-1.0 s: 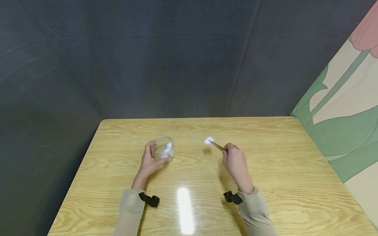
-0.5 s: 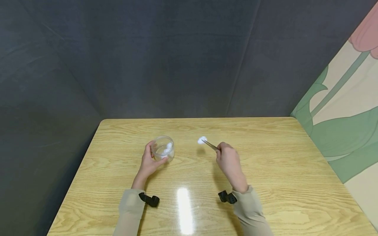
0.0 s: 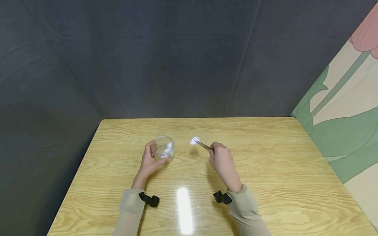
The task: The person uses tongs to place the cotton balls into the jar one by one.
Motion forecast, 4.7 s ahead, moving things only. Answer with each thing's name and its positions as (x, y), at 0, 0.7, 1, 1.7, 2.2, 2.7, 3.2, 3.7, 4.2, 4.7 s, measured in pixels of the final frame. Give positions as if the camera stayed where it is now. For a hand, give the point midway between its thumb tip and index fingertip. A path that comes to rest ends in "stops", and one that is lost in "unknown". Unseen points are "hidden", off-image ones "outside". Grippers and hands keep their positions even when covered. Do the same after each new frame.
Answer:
metal tweezers: (204, 146) (195, 147) (191, 147) (179, 147) (175, 148) (182, 146) (201, 146) (215, 148) (221, 150) (224, 152)
white cotton ball: (194, 141) (186, 142) (181, 142) (169, 143) (166, 149) (159, 150) stops
right hand: (215, 151) (206, 152) (201, 151) (189, 151) (186, 152) (192, 151) (211, 152) (225, 155) (231, 157) (235, 159)

